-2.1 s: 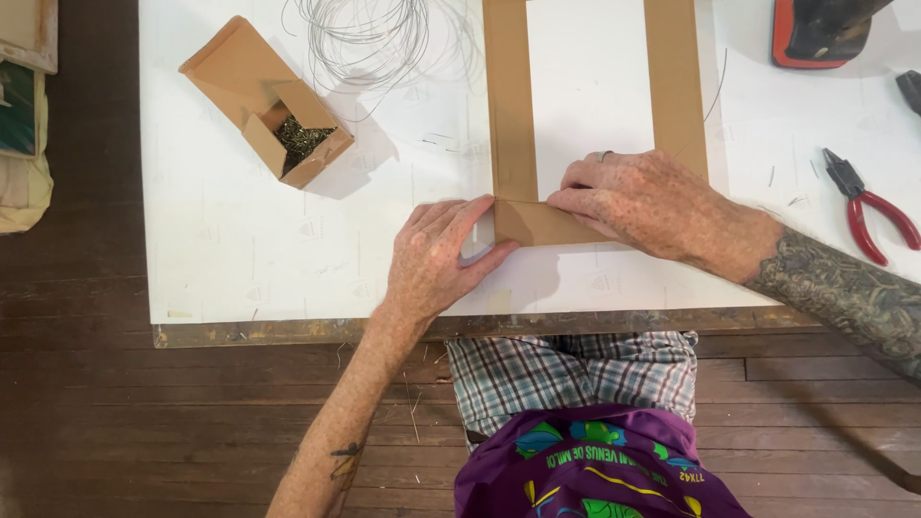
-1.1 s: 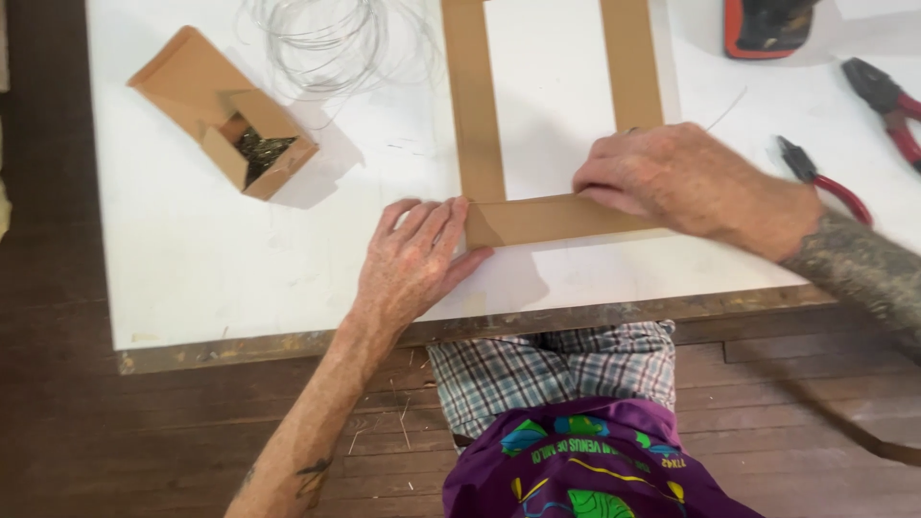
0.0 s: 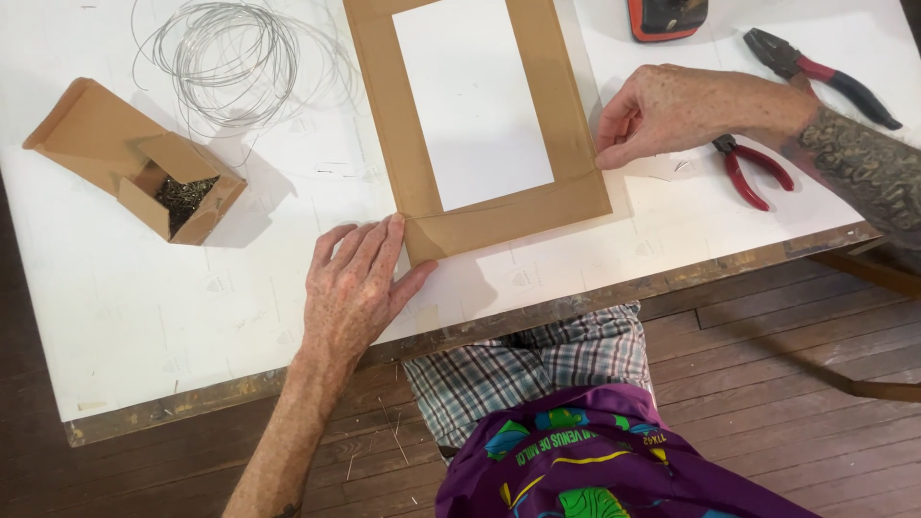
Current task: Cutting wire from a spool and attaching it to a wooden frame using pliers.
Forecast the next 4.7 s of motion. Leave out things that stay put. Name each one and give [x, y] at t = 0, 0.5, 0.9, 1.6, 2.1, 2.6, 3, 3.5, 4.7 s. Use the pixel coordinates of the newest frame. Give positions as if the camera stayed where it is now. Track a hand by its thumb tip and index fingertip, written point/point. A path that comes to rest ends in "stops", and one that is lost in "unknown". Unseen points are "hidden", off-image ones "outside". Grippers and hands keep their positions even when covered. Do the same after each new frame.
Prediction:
length of thin silver wire: [532, 189] [532, 188] [531, 188] [554, 184] [578, 178] [526, 182] [580, 192] [583, 161] [635, 220]
small red-handled pliers: [738, 157] [738, 157] [738, 157] [738, 157] [738, 157] [738, 157] [783, 131] [645, 245] [622, 285]
left hand: [435, 256]/[400, 222] [433, 256]/[398, 222] [433, 255]/[397, 220] [436, 262]/[401, 224] [523, 236]/[520, 151] [551, 228]/[535, 183] [594, 239]/[581, 185] [585, 258]/[574, 188] [595, 305]/[623, 245]
right hand: [601, 165]/[613, 168] [604, 161]/[620, 169] [601, 162]/[613, 169] [597, 147]/[620, 133] [587, 178]/[591, 181] [709, 186]/[732, 153] [792, 153]/[775, 133] [615, 253]/[592, 245] [618, 308]/[601, 257]

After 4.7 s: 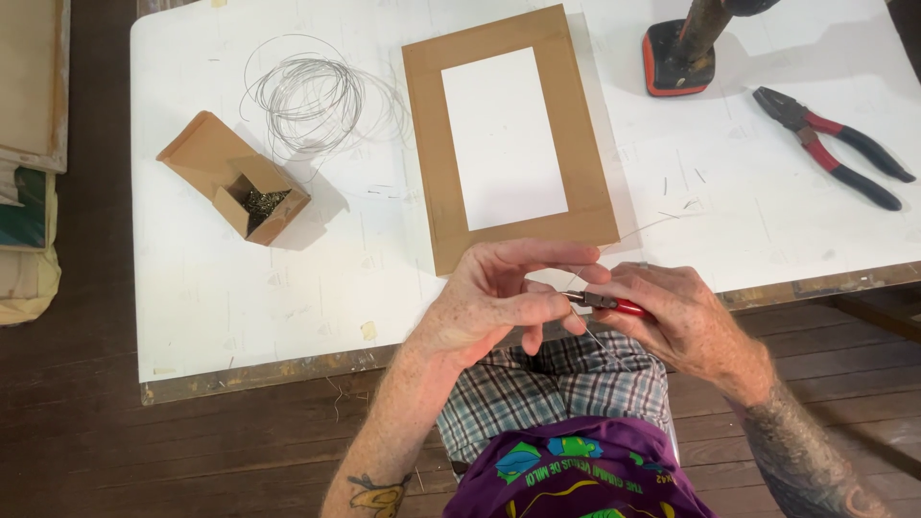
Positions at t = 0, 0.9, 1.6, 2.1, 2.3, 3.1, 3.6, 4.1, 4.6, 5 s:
length of thin silver wire: [612, 243] [647, 195] [653, 242] [754, 341] [748, 337] [734, 332] [605, 239] [610, 244] [666, 266] [622, 252]
small red-handled pliers: [607, 302] [587, 290] [576, 297] [563, 296] [559, 293] [545, 269] [541, 267] [552, 289] [558, 303] [560, 284]
left hand: [567, 306]/[593, 259] [628, 302]/[629, 276] [595, 313]/[598, 321] [584, 311]/[594, 321] [580, 304]/[586, 323] [557, 281]/[559, 302] [553, 281]/[544, 305] [562, 305]/[568, 287] [574, 316]/[567, 342] [577, 296]/[581, 319]
right hand: [603, 323]/[589, 276] [648, 280]/[589, 238] [605, 265]/[584, 243] [596, 253]/[588, 265] [590, 256]/[581, 260] [587, 240]/[557, 211] [608, 249]/[617, 240] [719, 171]/[637, 206] [645, 242]/[627, 221] [608, 262]/[609, 233]

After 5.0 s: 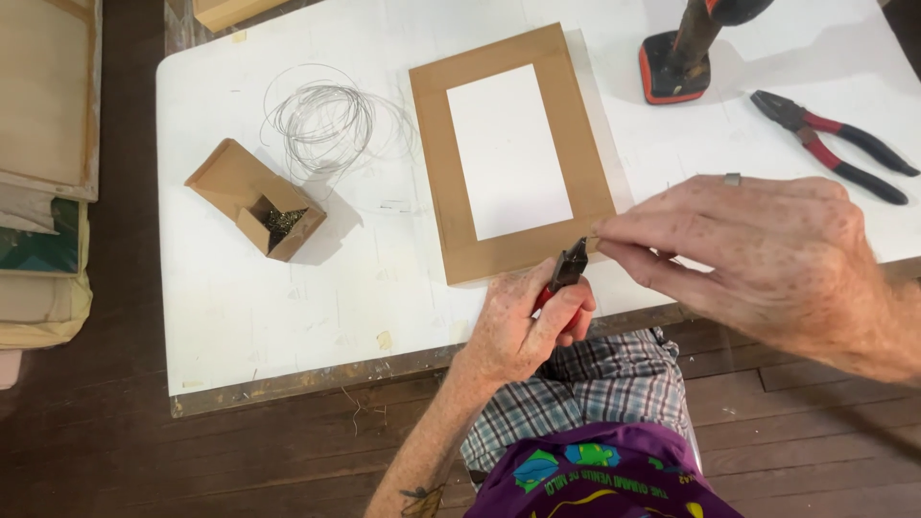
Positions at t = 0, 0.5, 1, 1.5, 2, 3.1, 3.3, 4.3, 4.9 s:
length of thin silver wire: [619, 242] [691, 270] [703, 267] [605, 235] [610, 237] [611, 247] [817, 361] [776, 310] [613, 240]
small red-handled pliers: [563, 276] [565, 277] [567, 279] [568, 274] [571, 276] [579, 275] [587, 278] [578, 268] [585, 269]
left hand: [579, 287]/[584, 310] [581, 286]/[574, 319] [583, 288]/[578, 318] [581, 284]/[579, 314] [583, 284]/[581, 314] [579, 273]/[594, 322] [583, 277]/[592, 326] [579, 273]/[570, 303] [583, 266]/[591, 322]
right hand: [604, 250]/[603, 223] [610, 236]/[605, 235] [610, 236]/[605, 238] [611, 237]/[615, 220] [617, 235]/[611, 220] [613, 273]/[611, 231] [623, 261]/[621, 233] [621, 251]/[628, 291] [624, 260]/[622, 225]

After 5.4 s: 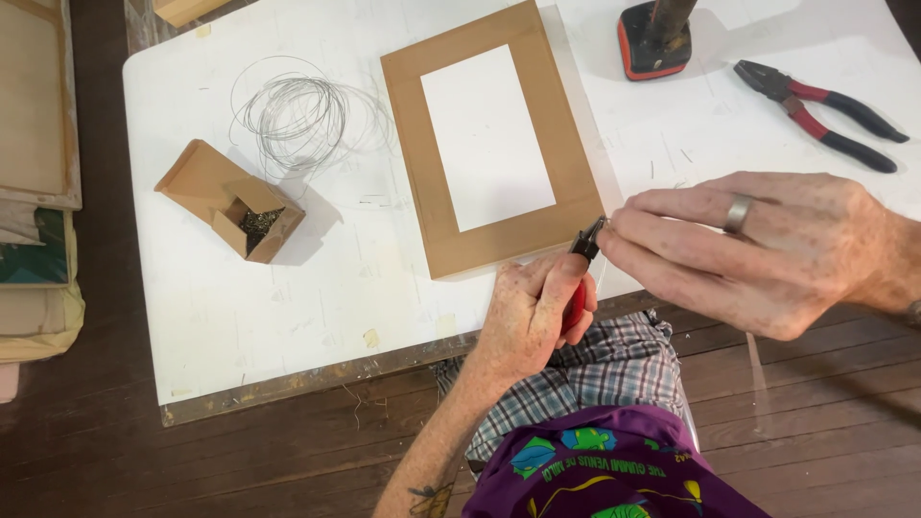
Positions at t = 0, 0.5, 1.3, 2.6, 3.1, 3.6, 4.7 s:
length of thin silver wire: [750, 338] [736, 310] [804, 345] [847, 337] [792, 288] [863, 366] [776, 289]
right hand: [649, 253]/[604, 235] [619, 245]/[618, 211] [642, 228]/[619, 210] [626, 251]/[625, 205] [628, 224]/[625, 262] [651, 239]/[633, 209] [629, 233]/[624, 259]

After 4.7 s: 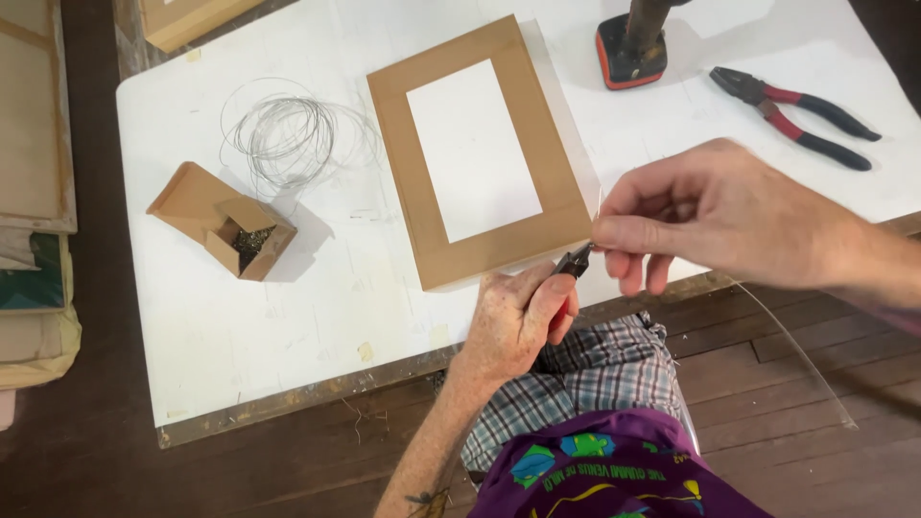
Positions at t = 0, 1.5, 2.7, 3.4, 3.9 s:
length of thin silver wire: [745, 291] [765, 249] [632, 114] [549, 113] [552, 122]
small red-handled pliers: [567, 270] [575, 278] [607, 278] [596, 250] [587, 260]
left hand: [568, 274]/[565, 325] [532, 266]/[608, 300] [541, 253]/[538, 256] [563, 239]/[563, 236] [561, 243]/[552, 222]
right hand: [604, 241]/[601, 266] [586, 309]/[540, 258] [604, 297]/[568, 296] [584, 265]/[611, 268] [580, 280]/[588, 266]

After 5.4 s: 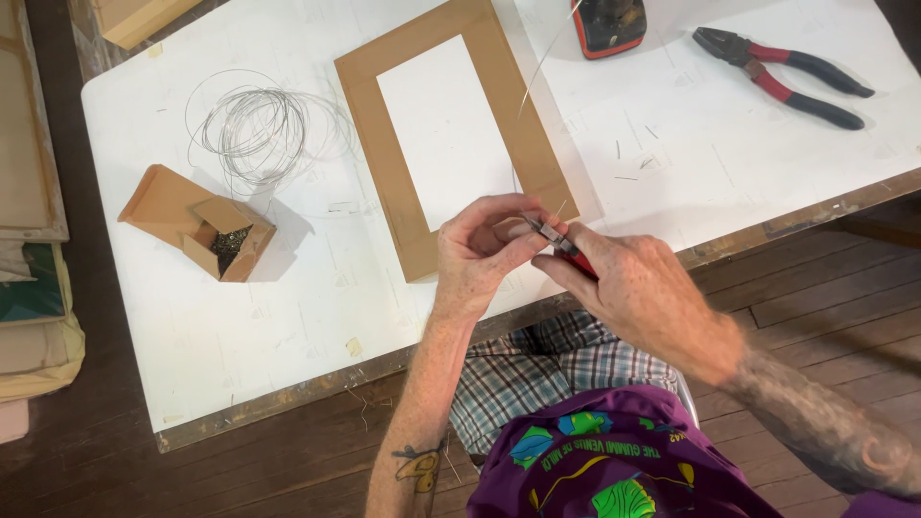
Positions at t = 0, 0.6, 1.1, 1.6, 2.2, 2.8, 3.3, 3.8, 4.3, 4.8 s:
length of thin silver wire: [527, 95] [536, 136] [507, 87] [512, 114] [533, 122] [491, 116] [525, 89] [679, 118] [737, 145] [767, 142]
small red-handled pliers: [566, 249] [586, 242] [595, 229] [615, 197] [672, 182] [736, 111] [720, 116] [683, 138] stops
large red and black pliers: [766, 63] [766, 63] [766, 63] [766, 63] [766, 63] [766, 63] [766, 63] [871, 63] [703, 152] [758, 164]
short wire offcut: hidden hidden [539, 215] [562, 219] [619, 182] [663, 154] [661, 161] [661, 161] hidden hidden
left hand: [544, 242]/[539, 208] [533, 194]/[541, 191] [523, 192]/[527, 171] [553, 238]/[546, 215] [563, 245]/[556, 233] [553, 238]/[552, 234] [554, 235]/[557, 227] [571, 231]/[587, 217] [577, 250]/[593, 228] [600, 247]/[586, 231]
right hand: [543, 272]/[549, 217] [575, 256]/[581, 265] [584, 245]/[582, 240] [568, 212]/[570, 217] [625, 208]/[629, 207] [687, 138]/[712, 170] [690, 131]/[713, 108] [829, 59]/[819, 86] [602, 203]/[642, 171] [641, 182]/[693, 170]

